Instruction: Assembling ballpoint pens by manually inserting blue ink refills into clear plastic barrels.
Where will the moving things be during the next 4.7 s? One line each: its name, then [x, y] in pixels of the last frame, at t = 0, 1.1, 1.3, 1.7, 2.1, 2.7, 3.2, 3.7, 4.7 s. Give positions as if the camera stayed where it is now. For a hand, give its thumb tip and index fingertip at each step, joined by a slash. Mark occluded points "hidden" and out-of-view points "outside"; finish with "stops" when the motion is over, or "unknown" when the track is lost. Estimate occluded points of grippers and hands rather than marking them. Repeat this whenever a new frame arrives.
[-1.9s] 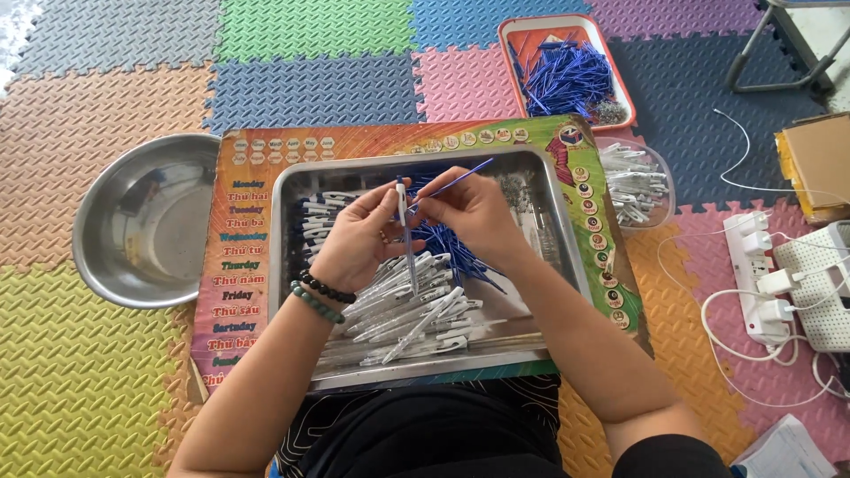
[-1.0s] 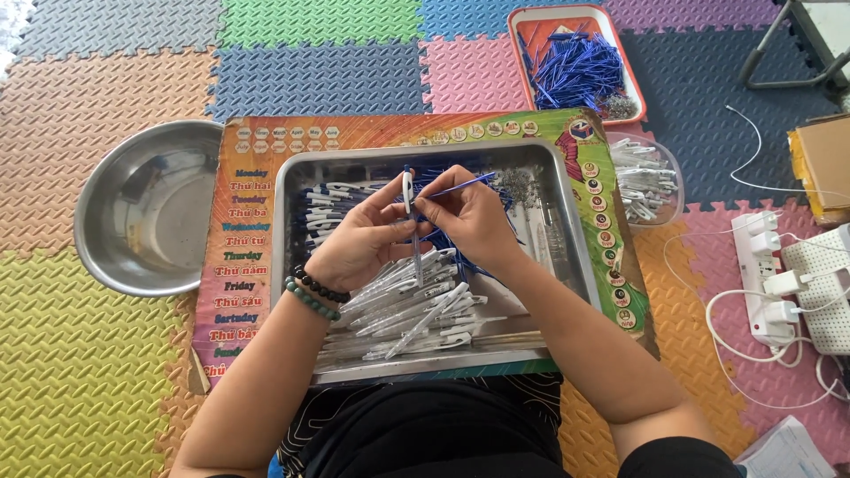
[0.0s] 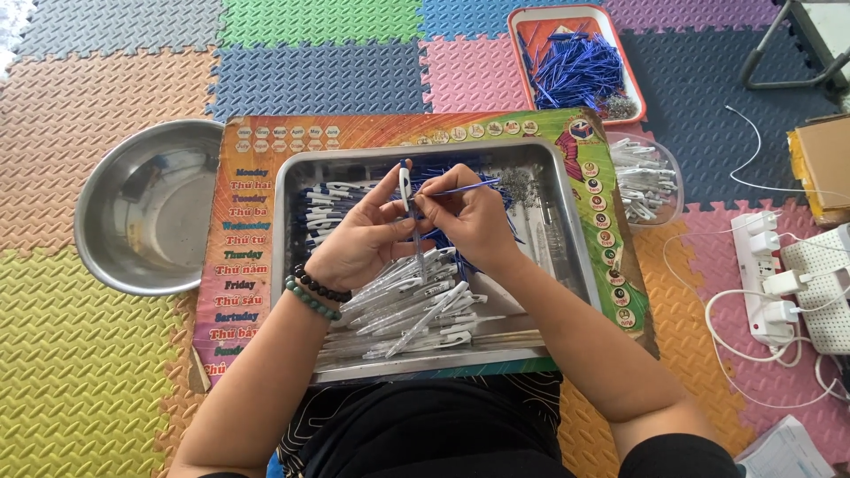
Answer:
clear pen barrel with white clip: [413, 223] [415, 230] [414, 232] [422, 239] [422, 251] [422, 251] [415, 237] stops
blue ink refill: [458, 189] [438, 224] [438, 226] [471, 172] [467, 172] [468, 170] [464, 168] [458, 180] [445, 210]
left hand: [410, 222]/[401, 163] [417, 225]/[404, 168] [415, 227]/[405, 171] [421, 239]/[414, 175] [422, 253]/[422, 191] [422, 252]/[426, 198] [417, 236]/[416, 177] [415, 234]/[414, 172] [420, 229]/[406, 161]
right hand: [418, 201]/[427, 198] [417, 219]/[414, 214] [416, 220]/[416, 217] [442, 188]/[438, 179] [431, 193]/[441, 203] [438, 186]/[443, 193] [439, 188]/[439, 182] [423, 204]/[426, 196] [421, 212]/[416, 209]

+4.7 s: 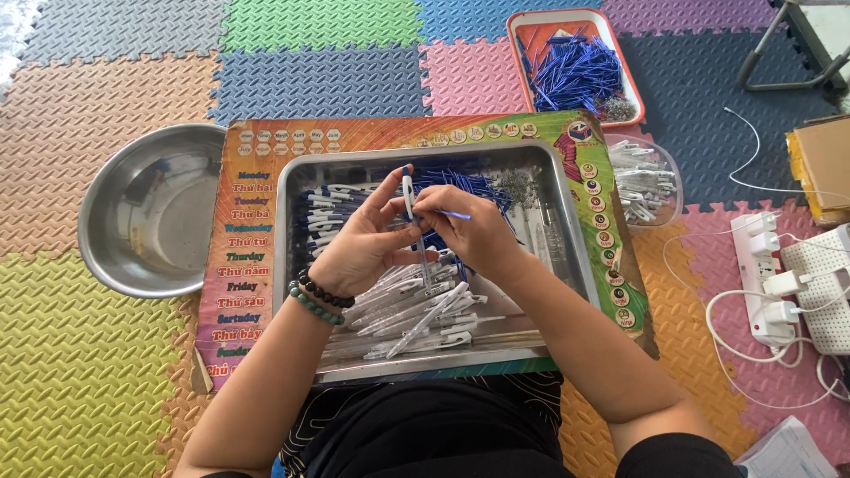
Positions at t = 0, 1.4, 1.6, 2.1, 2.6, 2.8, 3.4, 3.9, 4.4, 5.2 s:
clear pen barrel with white clip: [418, 234] [398, 247] [406, 243] [419, 258] [418, 245] [419, 239] [407, 244] [392, 230] [396, 230] hidden
blue ink refill: [446, 212] [477, 169] hidden hidden hidden hidden hidden hidden hidden hidden
blue ink refill: hidden hidden hidden hidden [458, 192] [462, 181] [451, 187] [443, 190] [456, 185] [533, 152]
left hand: [422, 231]/[408, 164] [386, 183]/[397, 175] [402, 207]/[399, 175] [434, 239]/[416, 182] [431, 251]/[427, 225] [429, 249]/[424, 224] [418, 227]/[417, 206] [395, 213]/[406, 209] [398, 215]/[410, 210] [348, 252]/[354, 252]
right hand: [422, 214]/[418, 211] [453, 200]/[447, 179] [447, 214]/[452, 192] [436, 193]/[442, 205] [475, 162]/[468, 167] [485, 152]/[472, 147] [449, 181]/[427, 190] [461, 175]/[452, 168] [470, 168]/[451, 169] [520, 150]/[524, 161]

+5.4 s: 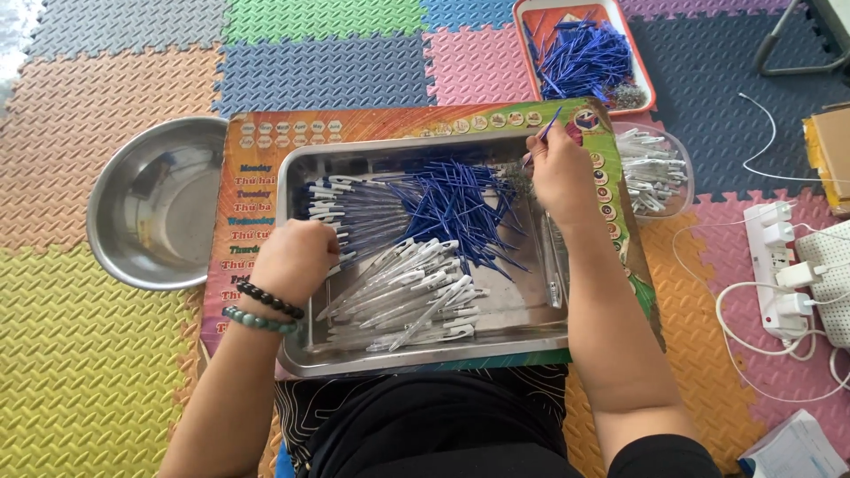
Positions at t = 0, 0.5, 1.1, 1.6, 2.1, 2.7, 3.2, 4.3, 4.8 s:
blue ink refill: [542, 137] [553, 127] [475, 164] [465, 169] [469, 167] [461, 177] [475, 159] hidden hidden
clear pen barrel with white clip: hidden [361, 258] [419, 203] [420, 209] [425, 212] [425, 212] [411, 213] [437, 250] [432, 267]
left hand: [329, 256]/[333, 256] [336, 278]/[333, 264] [396, 168]/[398, 143] [415, 191]/[418, 167] [421, 208]/[420, 167] [424, 209]/[421, 168] [410, 204]/[405, 168] [444, 246]/[448, 210] [442, 266]/[453, 206]
right hand: [527, 135]/[536, 150] [539, 125]/[537, 142] [456, 183]/[457, 176] [441, 183]/[444, 178] [436, 186]/[439, 176] [428, 195]/[434, 185] [450, 196]/[452, 158] [487, 146]/[472, 149] [507, 131]/[493, 136]

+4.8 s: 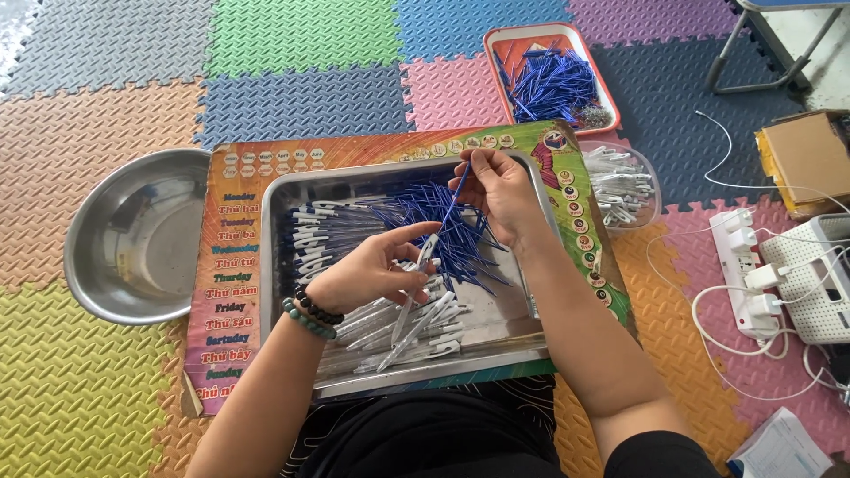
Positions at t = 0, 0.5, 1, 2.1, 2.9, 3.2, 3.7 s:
clear pen barrel with white clip: [414, 281] [406, 270] [384, 260] [381, 256] hidden hidden hidden
blue ink refill: [454, 199] [427, 202] [438, 199] [487, 166] [486, 161] [485, 161] [488, 150]
clear pen barrel with white clip: hidden hidden hidden hidden [342, 253] [356, 233] [387, 230]
left hand: [424, 280]/[433, 222] [415, 265]/[415, 208] [399, 231]/[410, 214] [382, 268]/[387, 247] [313, 288]/[313, 276] [342, 234]/[334, 209] [377, 202]/[374, 178]
right hand: [480, 150]/[467, 154] [435, 179]/[427, 198] [450, 179]/[439, 193] [476, 163]/[478, 177] [481, 156]/[475, 178] [463, 172]/[465, 162] [472, 152]/[471, 159]

